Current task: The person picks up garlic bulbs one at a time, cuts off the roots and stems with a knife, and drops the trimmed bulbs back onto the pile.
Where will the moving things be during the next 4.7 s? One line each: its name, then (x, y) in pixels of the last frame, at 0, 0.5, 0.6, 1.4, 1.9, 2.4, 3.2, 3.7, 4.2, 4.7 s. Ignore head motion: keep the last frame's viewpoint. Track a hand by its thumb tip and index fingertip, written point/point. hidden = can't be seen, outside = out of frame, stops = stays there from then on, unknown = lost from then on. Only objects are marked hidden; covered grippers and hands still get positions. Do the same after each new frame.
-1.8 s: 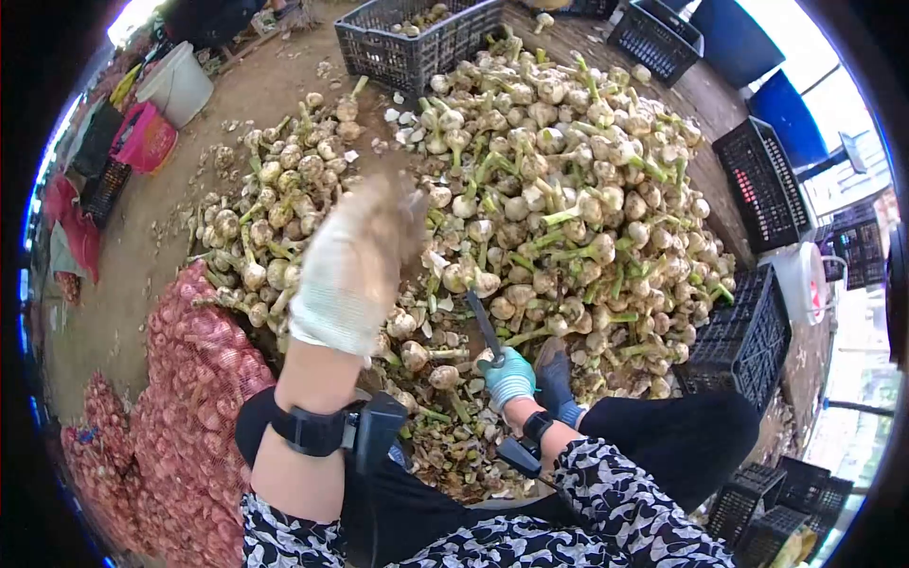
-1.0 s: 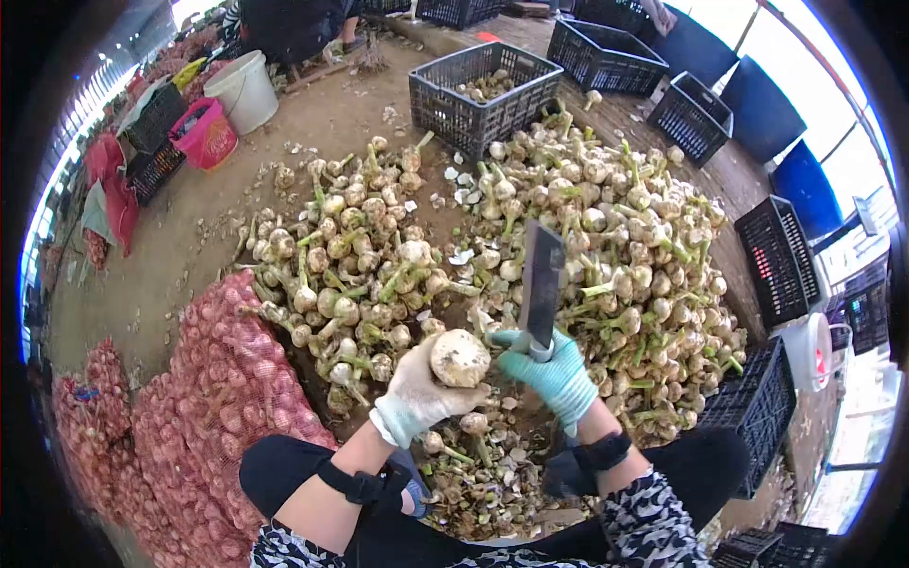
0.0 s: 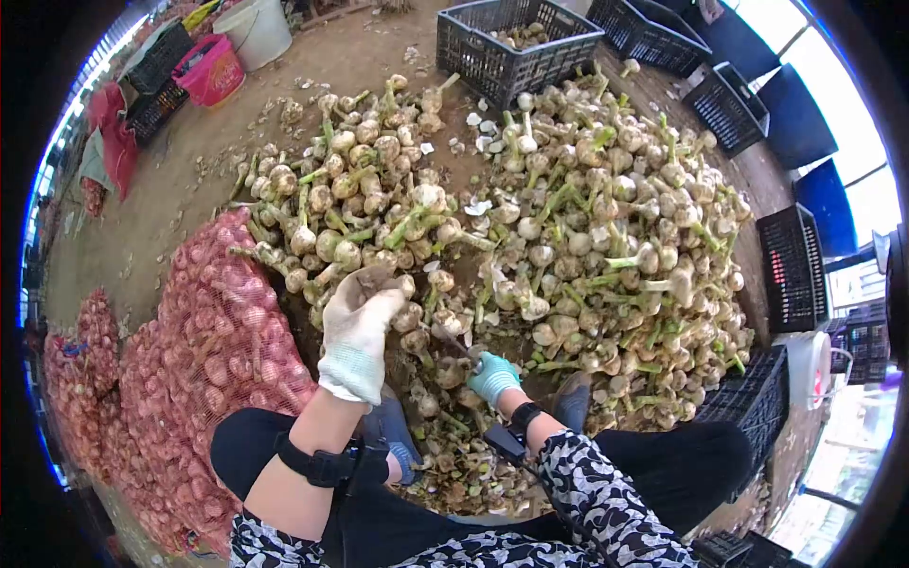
cleaver knife: (454, 344) (503, 266) (526, 254) (526, 265) (441, 316) (444, 315) (457, 362) (551, 259) (448, 371) (538, 302)
garlic bulb: (450, 373) (430, 297) (425, 295) (428, 359) (358, 260) (447, 274) hidden hidden hidden hidden
garlic bulb: hidden hidden hidden hidden hidden hidden hidden (459, 321) (451, 330) (403, 256)
left hand: (399, 291)/(391, 272) (466, 334)/(451, 278) (462, 338)/(447, 281) (450, 380)/(452, 328) (328, 232)/(358, 239) (477, 343)/(446, 267) (443, 280)/(439, 263) (492, 368)/(484, 311) (449, 364)/(462, 340) (391, 241)/(417, 250)
right hand: (472, 376)/(478, 366) (463, 334)/(478, 315) (484, 329)/(503, 316) (547, 315)/(548, 308) (403, 348)/(413, 354) (506, 327)/(518, 316) (465, 384)/(477, 379) (530, 319)/(545, 314) (522, 377)/(524, 365) (476, 347)/(492, 350)

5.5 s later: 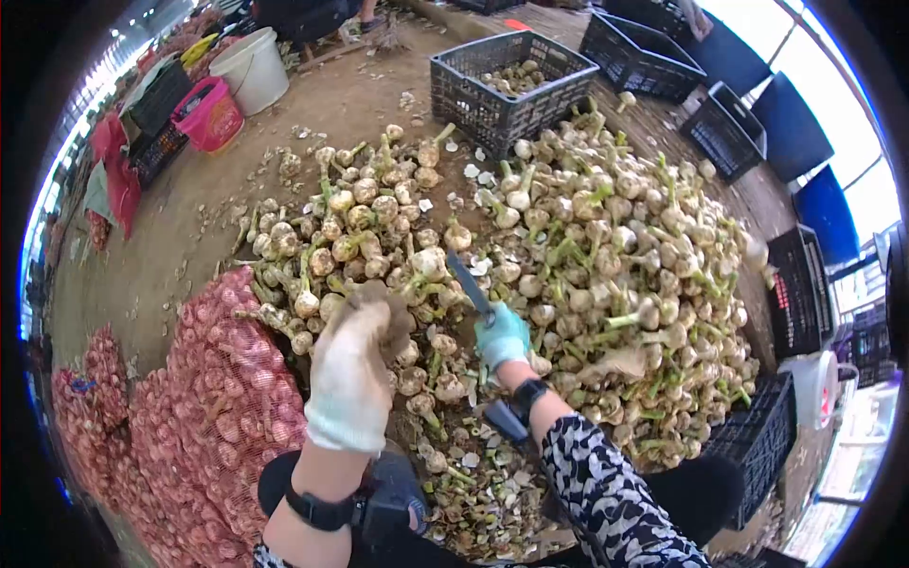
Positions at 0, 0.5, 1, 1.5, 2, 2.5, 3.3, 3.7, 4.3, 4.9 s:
cleaver knife: (470, 287) (514, 282) (450, 410) (441, 425) (463, 387) (491, 314) (469, 280) (371, 364) (529, 323) (427, 338)
garlic bulb: hidden (461, 293) (442, 366) (430, 395) (345, 334) (641, 268) hidden hidden hidden hidden
garlic bulb: hidden hidden hidden hidden hidden hidden (366, 310) (389, 333) (377, 379) (345, 298)
left hand: (376, 307)/(379, 283) (437, 345)/(416, 323) (473, 425)/(435, 345) (446, 449)/(452, 393) (328, 313)/(356, 317) (461, 337)/(426, 280) (391, 332)/(379, 292) (361, 325)/(401, 331) (383, 398)/(398, 348) (322, 282)/(350, 277)
right hand: (478, 324)/(487, 317) (470, 324)/(478, 318) (506, 408)/(521, 402) (512, 426)/(514, 414) (409, 423)/(422, 419) (455, 351)/(466, 349) (437, 342)/(453, 334) (430, 360)/(440, 348) (510, 345)/(518, 340) (385, 377)/(397, 372)

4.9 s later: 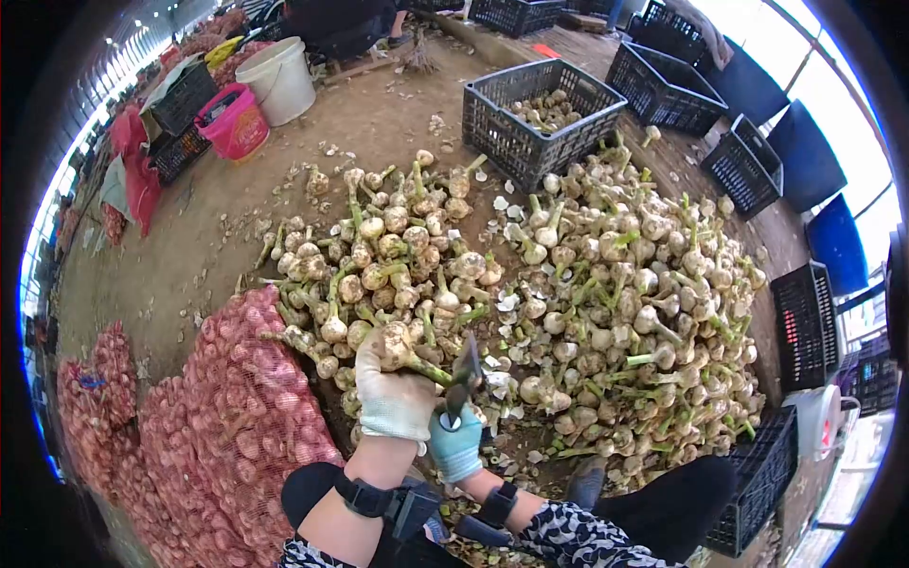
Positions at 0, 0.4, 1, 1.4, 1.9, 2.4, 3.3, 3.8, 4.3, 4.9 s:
cleaver knife: (463, 379) (496, 293) (508, 371) (451, 404) (463, 425) (526, 351) (460, 348) (545, 331) (449, 431) (554, 342)
garlic bulb: (392, 345) (672, 318) hidden hidden hidden hidden hidden hidden hidden hidden
garlic bulb: hidden hidden (423, 322) (444, 369) (451, 391) (407, 355) hidden hidden hidden hidden
garlic bulb: hidden hidden hidden hidden hidden hidden hidden (443, 372) (459, 395) (412, 362)
left hand: (370, 328)/(398, 325) (454, 328)/(444, 303) (440, 339)/(441, 325) (465, 410)/(466, 370) (459, 417)/(471, 404) (416, 363)/(425, 349) (424, 357)/(427, 345) (458, 402)/(451, 367) (483, 420)/(471, 390) (434, 384)/(437, 373)
right hand: (422, 414)/(433, 410) (481, 323)/(490, 320) (465, 395)/(475, 373) (506, 412)/(510, 392) (515, 423)/(515, 410) (503, 394)/(512, 389) (464, 382)/(474, 372) (479, 398)/(480, 378) (509, 434)/(514, 420) (526, 392)/(534, 394)

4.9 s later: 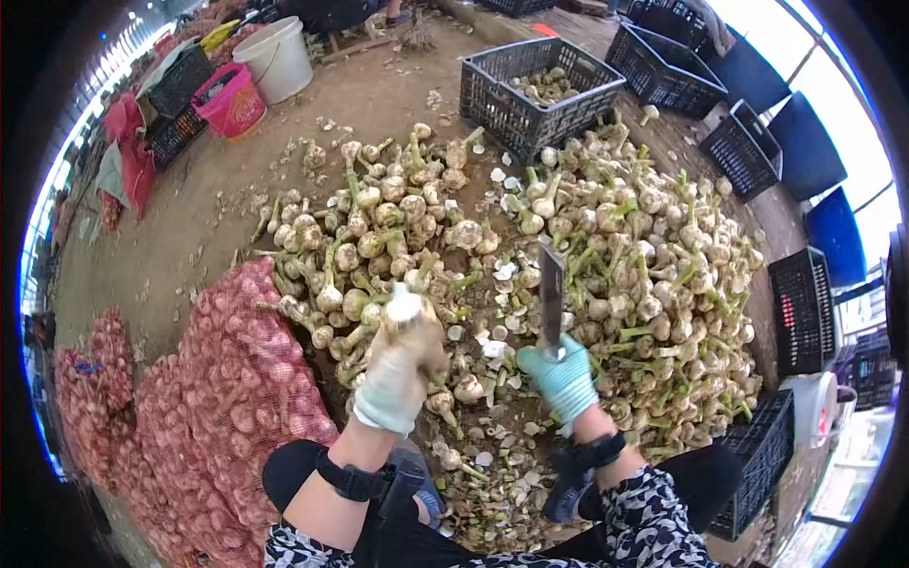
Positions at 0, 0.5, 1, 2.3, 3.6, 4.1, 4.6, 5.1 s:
cleaver knife: (551, 302) (469, 392) (393, 337) (447, 391) (449, 353) (467, 312) (440, 269) (497, 266)
garlic bulb: (406, 314) (471, 276) hidden hidden hidden hidden hidden hidden
garlic bulb: hidden hidden hidden (459, 349) (379, 309) hidden hidden hidden
left hand: (429, 336)/(432, 325) (419, 292)/(427, 259) (349, 301)/(348, 289) (479, 382)/(469, 336) (370, 283)/(394, 286) (358, 270)/(355, 256) (320, 299)/(326, 293) (421, 329)/(410, 297)
right hand: (523, 353)/(532, 356) (447, 397)/(457, 394) (403, 349)/(410, 341) (517, 391)/(521, 372) (419, 380)/(431, 380) (442, 358)/(455, 345) (408, 322)/(412, 309) (468, 344)/(489, 326)

